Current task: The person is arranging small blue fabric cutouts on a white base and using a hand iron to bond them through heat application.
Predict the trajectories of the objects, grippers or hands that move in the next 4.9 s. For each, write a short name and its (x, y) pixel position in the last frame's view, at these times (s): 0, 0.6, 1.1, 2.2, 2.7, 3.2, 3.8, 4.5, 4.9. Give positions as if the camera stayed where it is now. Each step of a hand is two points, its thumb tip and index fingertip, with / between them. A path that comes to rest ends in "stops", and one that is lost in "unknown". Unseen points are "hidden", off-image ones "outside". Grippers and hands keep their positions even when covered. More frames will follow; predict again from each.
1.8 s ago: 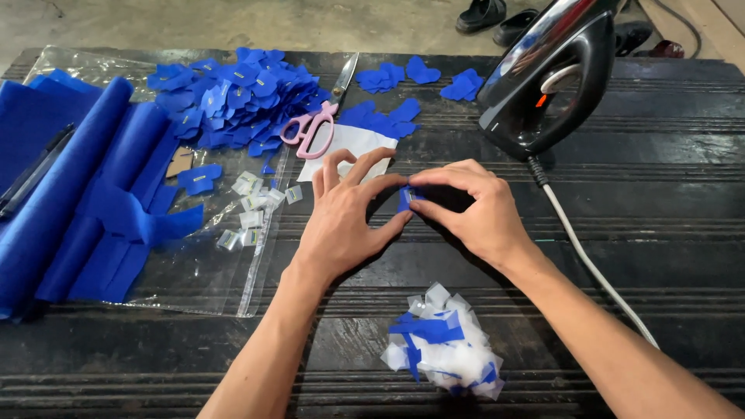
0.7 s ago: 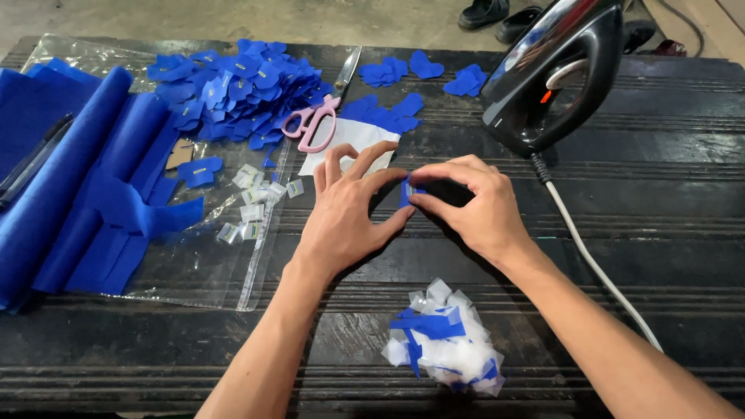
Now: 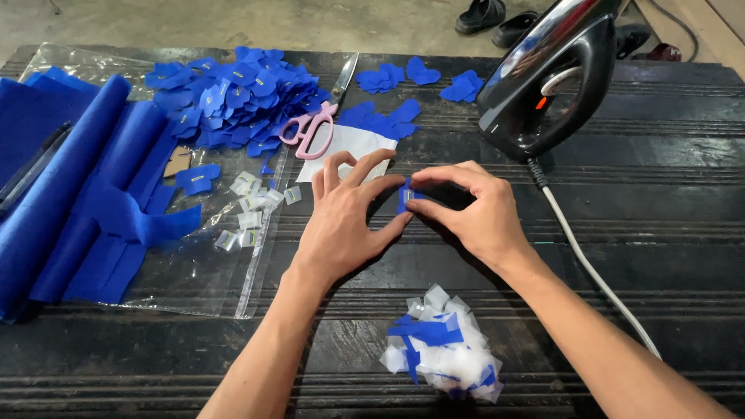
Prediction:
white pressing sheet: (349, 152) (349, 152) (349, 152) (350, 161) (357, 151) (400, 182) (410, 197) stops
left hand: (404, 219)/(401, 186) (405, 220)/(402, 186) (403, 219)/(402, 187) (362, 208)/(365, 172) (358, 172)/(363, 165) (380, 179)/(385, 178) (380, 192)/(376, 188) (401, 216)/(392, 186) (402, 216)/(391, 186)
right hand: (407, 204)/(412, 176) (406, 205)/(410, 179) (406, 205)/(412, 179) (417, 201)/(422, 175) (441, 163)/(428, 153) (442, 160)/(424, 167) (435, 193)/(437, 177) (429, 212)/(434, 188) (509, 143)/(551, 143)

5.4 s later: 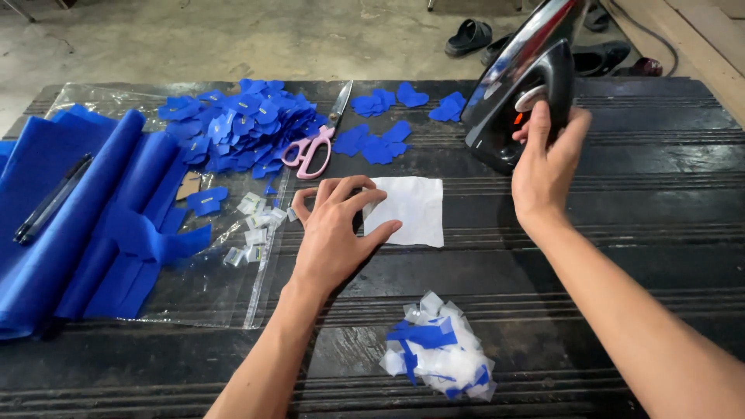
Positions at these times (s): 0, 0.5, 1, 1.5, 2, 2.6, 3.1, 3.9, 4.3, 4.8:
black electric iron: (521, 95) (470, 162) (492, 220) (497, 222) (497, 217) (494, 221) (497, 224) (521, 91) (517, 98) (518, 103)
left hand: (398, 225)/(385, 204) (402, 228)/(386, 204) (403, 230)/(386, 204) (402, 230)/(387, 204) (402, 230)/(388, 205) (402, 229)/(386, 203) (402, 230)/(386, 203) (401, 229)/(385, 205) (401, 229)/(385, 204) (421, 249)/(402, 209)
right hand: (545, 106)/(547, 115) (471, 119)/(507, 124) (457, 196)/(505, 178) (463, 202)/(506, 182) (464, 198)/(507, 174) (463, 206)/(506, 191) (466, 206)/(508, 184) (559, 65)/(559, 85) (543, 84)/(542, 94) (528, 122)/(573, 136)

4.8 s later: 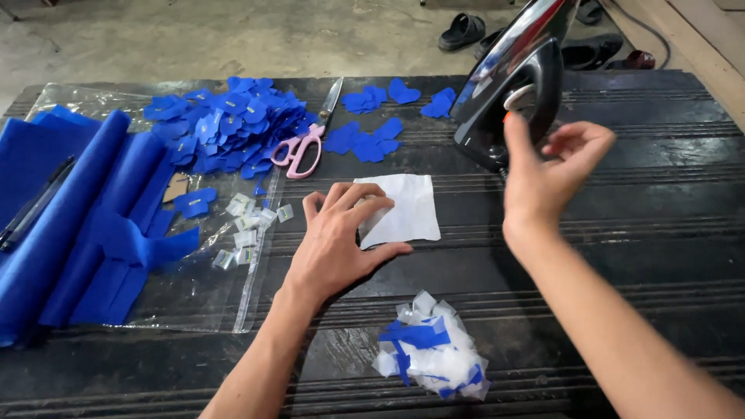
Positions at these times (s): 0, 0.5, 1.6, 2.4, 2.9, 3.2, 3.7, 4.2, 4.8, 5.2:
white pressing sheet: (398, 208) (391, 193) (355, 191) (345, 177) (346, 180) (338, 177) stops
left hand: (412, 250)/(392, 209) (390, 225)/(391, 222) (363, 191)/(348, 203) (369, 191)/(346, 184) (369, 193)/(347, 181) (400, 222)/(395, 188) (391, 222)/(394, 197) (390, 223)/(392, 199) stops
right hand: (518, 119)/(564, 133) (439, 194)/(440, 188) (406, 219)/(413, 222) (405, 221)/(411, 222) (402, 214)/(402, 196) (398, 218)/(401, 202) (397, 220)/(401, 204) (395, 219)/(403, 204) (408, 209)/(407, 194) (401, 216)/(404, 201)

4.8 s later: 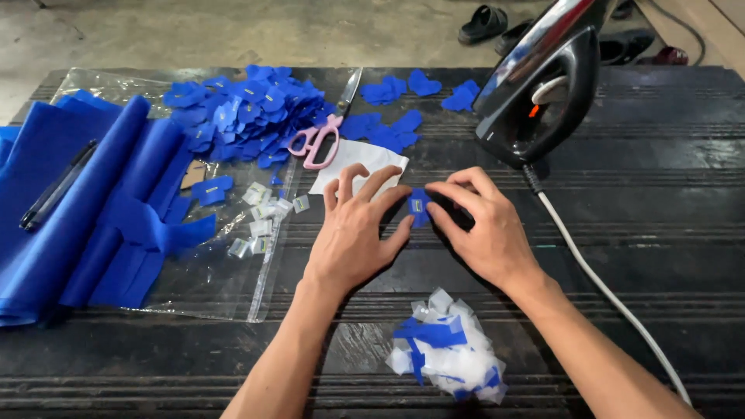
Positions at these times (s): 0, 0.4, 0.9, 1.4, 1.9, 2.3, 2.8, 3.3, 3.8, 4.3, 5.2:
blue fabric cutout: (418, 207) (419, 208) (420, 212) (420, 213) (421, 213) (422, 213) (422, 213) (420, 207) (419, 208) (424, 191) (419, 191)
clear label transfer film: (417, 206) (418, 207) (420, 210) (420, 211) (422, 209) (430, 210) (435, 283) (440, 294) stops
left hand: (407, 222)/(409, 194) (409, 222)/(409, 196) (409, 223)/(411, 199) (412, 224)/(411, 203) (412, 224)/(414, 202) (413, 224)/(413, 201) (410, 218)/(409, 206) (411, 210)/(409, 200) (413, 213)/(412, 200) (423, 209)/(411, 158) (406, 193)/(403, 183)
right hand: (430, 205)/(428, 189) (422, 211)/(425, 196) (423, 211)/(425, 200) (421, 213)/(424, 199) (422, 213)/(422, 201) (429, 202)/(429, 200) (441, 285)/(443, 278) (454, 217)/(446, 209) (420, 206)/(420, 172) (426, 194)/(433, 166) (437, 190)/(436, 175)

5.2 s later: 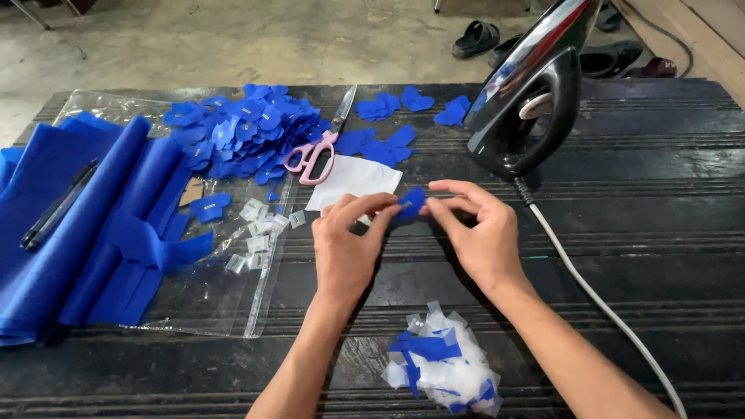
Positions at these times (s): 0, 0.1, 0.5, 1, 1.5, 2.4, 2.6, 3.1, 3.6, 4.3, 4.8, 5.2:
blue fabric cutout: (411, 204) (361, 170) hidden hidden hidden hidden hidden hidden hidden hidden hidden hidden
blue fabric cutout: hidden hidden hidden hidden hidden hidden (403, 192) (413, 218) (417, 228) stops
left hand: (398, 206)/(395, 197) (352, 174)/(351, 168) (231, 109)/(217, 118) (377, 195)/(382, 186) (374, 200)/(376, 201) (370, 202)/(372, 204) (371, 201)/(372, 201) (372, 205)/(374, 201) (383, 205)/(387, 188) (371, 205)/(374, 198) (377, 203)/(375, 199) (379, 204)/(375, 200)
right hand: (428, 202)/(427, 188) (446, 195)/(434, 186) (447, 199)/(431, 190) (429, 197)/(416, 190) (386, 172)/(383, 166) (420, 153)/(419, 145) (421, 195)/(416, 189) (432, 229)/(421, 229) (424, 233)/(420, 224) (425, 234)/(427, 228) stops

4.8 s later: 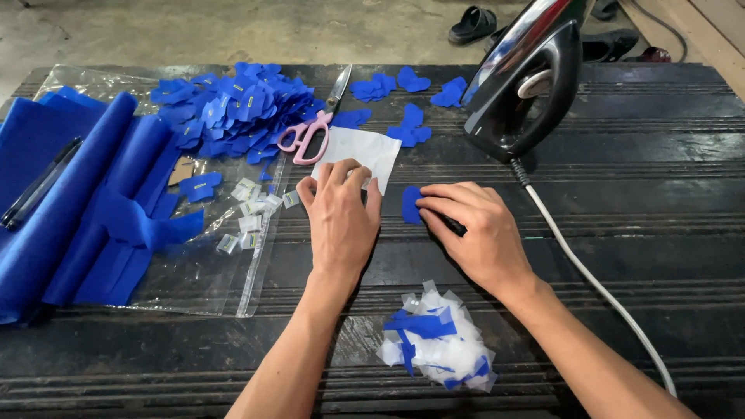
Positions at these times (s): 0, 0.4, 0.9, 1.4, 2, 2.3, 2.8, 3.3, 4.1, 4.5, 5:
clear label transfer film: (290, 199) (290, 199) (291, 199) (293, 200) (410, 195) (421, 190) (424, 193) (427, 194) (419, 195) (423, 196) (424, 190)
left hand: (373, 182)/(370, 178) (375, 183)/(371, 179) (313, 195)/(311, 184) (304, 196)/(289, 198) (413, 196)/(406, 191) (413, 185)/(423, 175) (416, 188)/(421, 179) (420, 191)/(422, 189) (415, 192)/(410, 186) (418, 192)/(427, 185) (396, 179)/(402, 163)
right hand: (424, 207)/(420, 205) (421, 211)/(421, 207) (422, 207)/(419, 206) (419, 206)/(419, 203) (420, 207)/(416, 198) (423, 204)/(424, 177) (424, 202)/(428, 185) (425, 201)/(427, 185) (420, 204)/(424, 197) (422, 206)/(426, 200) (429, 198)/(431, 191)

